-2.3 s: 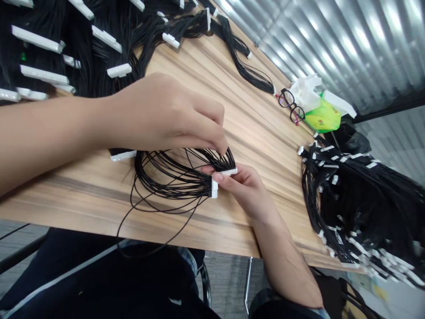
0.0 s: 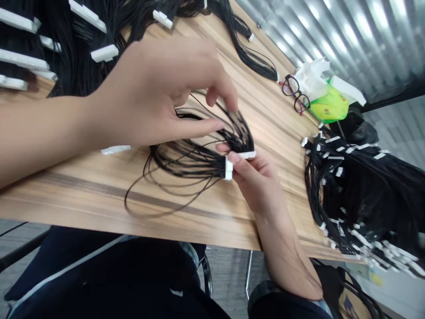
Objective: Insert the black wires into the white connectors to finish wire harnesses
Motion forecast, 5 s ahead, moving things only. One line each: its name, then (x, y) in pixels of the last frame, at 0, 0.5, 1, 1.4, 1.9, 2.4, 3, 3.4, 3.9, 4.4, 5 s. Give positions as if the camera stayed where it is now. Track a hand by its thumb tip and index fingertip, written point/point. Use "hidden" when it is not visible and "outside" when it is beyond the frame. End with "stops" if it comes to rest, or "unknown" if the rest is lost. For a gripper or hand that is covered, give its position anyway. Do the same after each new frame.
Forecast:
black wire harness with white connectors: (199, 155) (239, 100) (235, 101) (226, 100) (219, 101) (214, 102) (226, 102) (224, 110) (231, 111) (222, 104) (225, 106)
left hand: (225, 123)/(221, 116) (224, 138)/(212, 144) unknown
right hand: (226, 152)/(218, 147) (242, 144)/(236, 139) (239, 144)/(234, 138) (231, 146)/(224, 140) (229, 145)/(222, 142) (223, 147)/(219, 148) (239, 138)/(233, 134) (236, 140)/(227, 136) (241, 142)/(235, 139) (230, 144)/(224, 139) (243, 136)/(237, 137)

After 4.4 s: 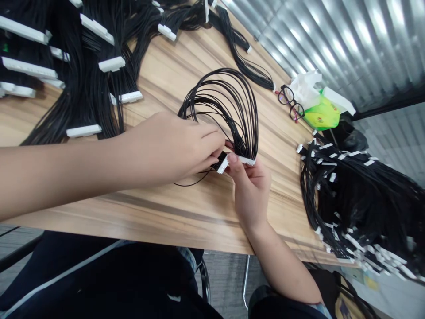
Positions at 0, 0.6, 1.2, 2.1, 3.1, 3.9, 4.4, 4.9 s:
black wire harness with white connectors: (222, 113) (226, 116) (214, 144) (180, 177) (233, 119) (225, 108) (180, 167) (176, 180)
left hand: (217, 153)/(205, 153) (229, 183)/(201, 187) (216, 120)/(206, 124) (223, 150)/(209, 147) (225, 150)/(214, 149) (223, 140)/(217, 139) (220, 133)/(216, 133) (217, 159)/(215, 159)
right hand: (230, 152)/(224, 146) (242, 143)/(237, 144) (221, 155)/(217, 151) (211, 169)/(207, 168) (235, 155)/(231, 151) (235, 148)/(231, 146) (211, 172)/(205, 165) (207, 183)/(200, 183)

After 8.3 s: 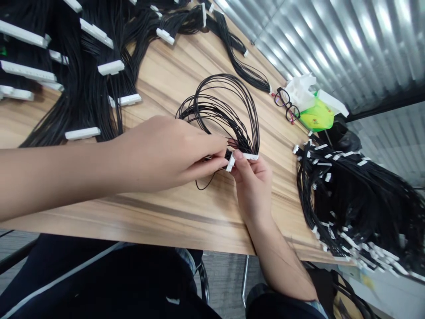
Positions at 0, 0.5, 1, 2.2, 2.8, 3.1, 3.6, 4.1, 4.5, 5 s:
black wire harness with white connectors: (220, 120) (222, 124) (219, 122) (227, 122) (226, 122) (227, 119) (230, 121) (229, 123) (227, 124) (222, 121)
left hand: (224, 155)/(204, 162) (205, 139)/(202, 148) (210, 144)/(203, 147) unknown
right hand: (235, 149)/(232, 151) (236, 152)/(230, 154) (232, 155)/(230, 155) (238, 152)/(231, 150) (235, 155)/(229, 151) (239, 156)/(234, 153) (239, 154)/(236, 151) (237, 154)/(231, 151) (235, 155)/(228, 150) (228, 155)/(223, 156)

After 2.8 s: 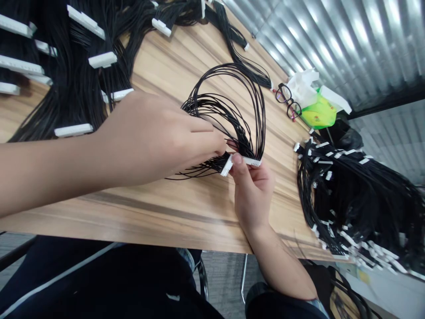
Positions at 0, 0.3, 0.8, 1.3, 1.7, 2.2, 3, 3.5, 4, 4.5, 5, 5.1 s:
black wire harness with white connectors: (224, 119) (226, 116) (229, 117) (228, 120) (225, 121) (220, 118) (215, 122) (221, 123) (220, 123) (221, 123) (221, 118) (213, 124)
left hand: (208, 139)/(206, 144) (216, 148)/(216, 150) (213, 142)/(210, 141) (217, 126)/(209, 148) (223, 130)/(204, 148) (217, 151)/(202, 150) (227, 207)/(202, 187) (208, 140)/(211, 147) (198, 139)/(213, 146) (206, 140)/(213, 147) (223, 199)/(199, 186) (213, 227)/(194, 209)
right hand: (234, 153)/(228, 149) (238, 155)/(233, 152) (239, 153)/(235, 149) (236, 152)/(230, 149) (234, 153)/(228, 149) (227, 154)/(222, 154) (233, 148)/(230, 148) (235, 149)/(231, 149) (233, 150)/(228, 145) (230, 152)/(227, 150) (235, 147)/(231, 148) (237, 145)/(234, 146)

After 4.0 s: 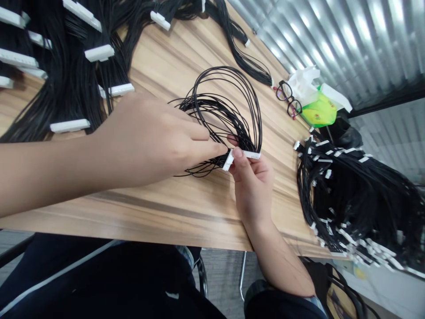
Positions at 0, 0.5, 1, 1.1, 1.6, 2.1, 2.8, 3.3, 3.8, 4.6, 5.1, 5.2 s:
black wire harness with white connectors: (220, 120) (222, 119) (221, 114) (213, 121) (213, 137) (197, 147) (189, 138) (259, 122) (363, 113) outside (402, 226) hidden
left hand: (198, 135)/(213, 143) (207, 137)/(213, 144) (223, 197)/(199, 183) (213, 225)/(193, 207) (210, 132)/(204, 130) (206, 133)/(203, 139) (181, 71)/(173, 48) (285, 180)/(284, 161) (300, 190)/(355, 193) unknown
right hand: (233, 147)/(229, 142) (230, 149)/(228, 147) (236, 144)/(232, 145) (238, 142)/(235, 143) (230, 147)/(226, 148) (223, 149)/(216, 145) (228, 153)/(209, 141) unknown

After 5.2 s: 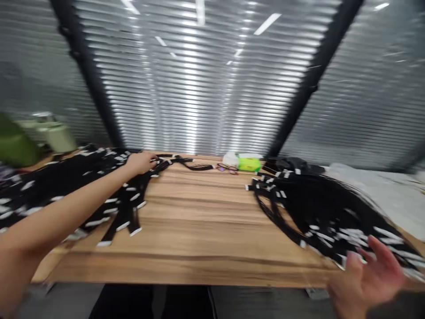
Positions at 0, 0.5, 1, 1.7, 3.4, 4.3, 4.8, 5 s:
black wire harness with white connectors: hidden hidden (36, 196) (164, 166) (169, 197) (172, 194) (164, 198) (168, 201)
left hand: (159, 163)/(156, 157) (71, 194)/(59, 189) (68, 180)/(61, 174) (129, 153)/(129, 151) (178, 198)/(192, 197) (171, 191)/(192, 192) (182, 202)/(185, 214) (181, 201)/(192, 211)
right hand: (349, 246)/(384, 240) (218, 211)/(218, 203) (188, 226)/(186, 221) (190, 188)/(204, 166) (179, 209)/(169, 226) (174, 217)/(170, 238) (177, 213)/(186, 229) (179, 211)/(189, 230)

